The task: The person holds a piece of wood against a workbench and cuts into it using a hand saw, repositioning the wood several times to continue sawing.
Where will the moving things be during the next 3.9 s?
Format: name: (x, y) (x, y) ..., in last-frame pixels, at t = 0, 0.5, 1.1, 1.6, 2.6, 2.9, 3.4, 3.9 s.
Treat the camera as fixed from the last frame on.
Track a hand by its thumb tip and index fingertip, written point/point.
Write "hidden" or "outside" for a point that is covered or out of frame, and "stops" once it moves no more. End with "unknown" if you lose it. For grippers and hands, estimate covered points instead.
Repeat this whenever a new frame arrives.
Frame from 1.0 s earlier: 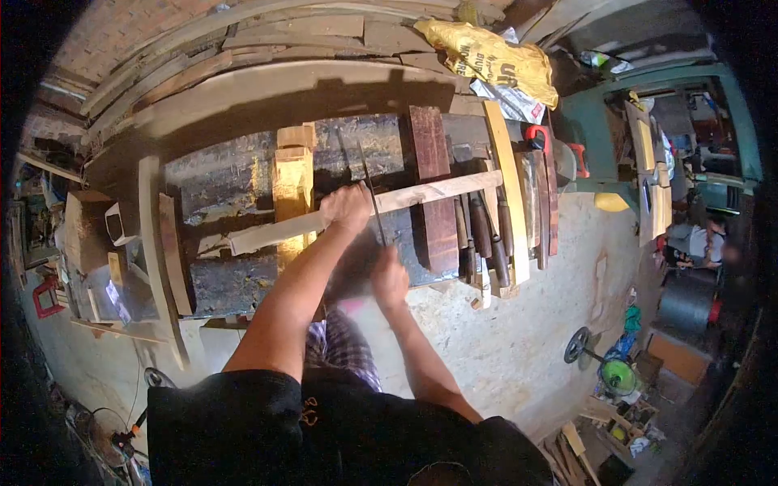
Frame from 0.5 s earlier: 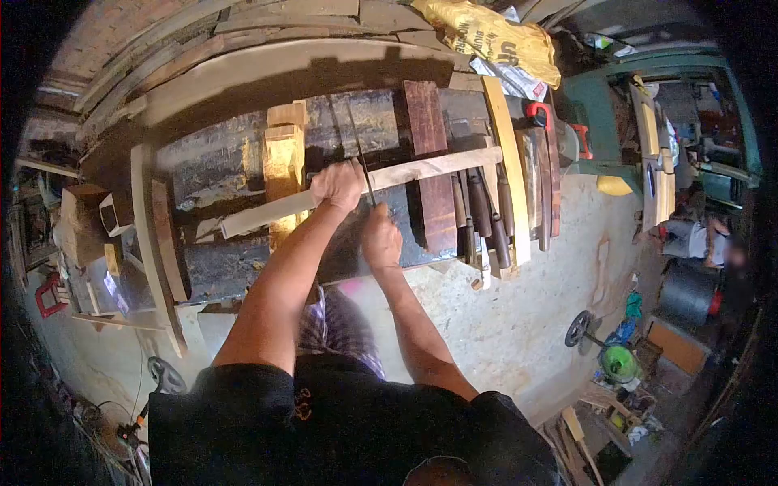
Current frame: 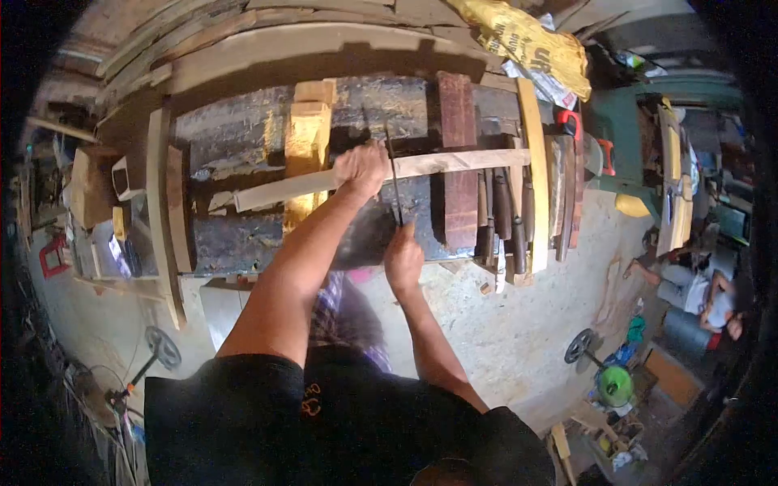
thin-bladed hand saw: (395, 182) (391, 143) (392, 150) (389, 144) (388, 139) (391, 149) (391, 146) (395, 182)
left hand: (382, 145)/(373, 159) (381, 149)/(373, 154) (381, 148)/(375, 158) (382, 163)/(381, 150) (383, 153)/(375, 156) (384, 155)/(376, 160) (384, 150)/(376, 160) (384, 163)/(375, 167)
right hand: (398, 230)/(403, 228) (390, 200)/(398, 195) (392, 212)/(400, 208) (390, 210)/(398, 206) (392, 206)/(406, 195) (390, 217)/(400, 210) (388, 211)/(398, 204) (393, 237)/(403, 221)

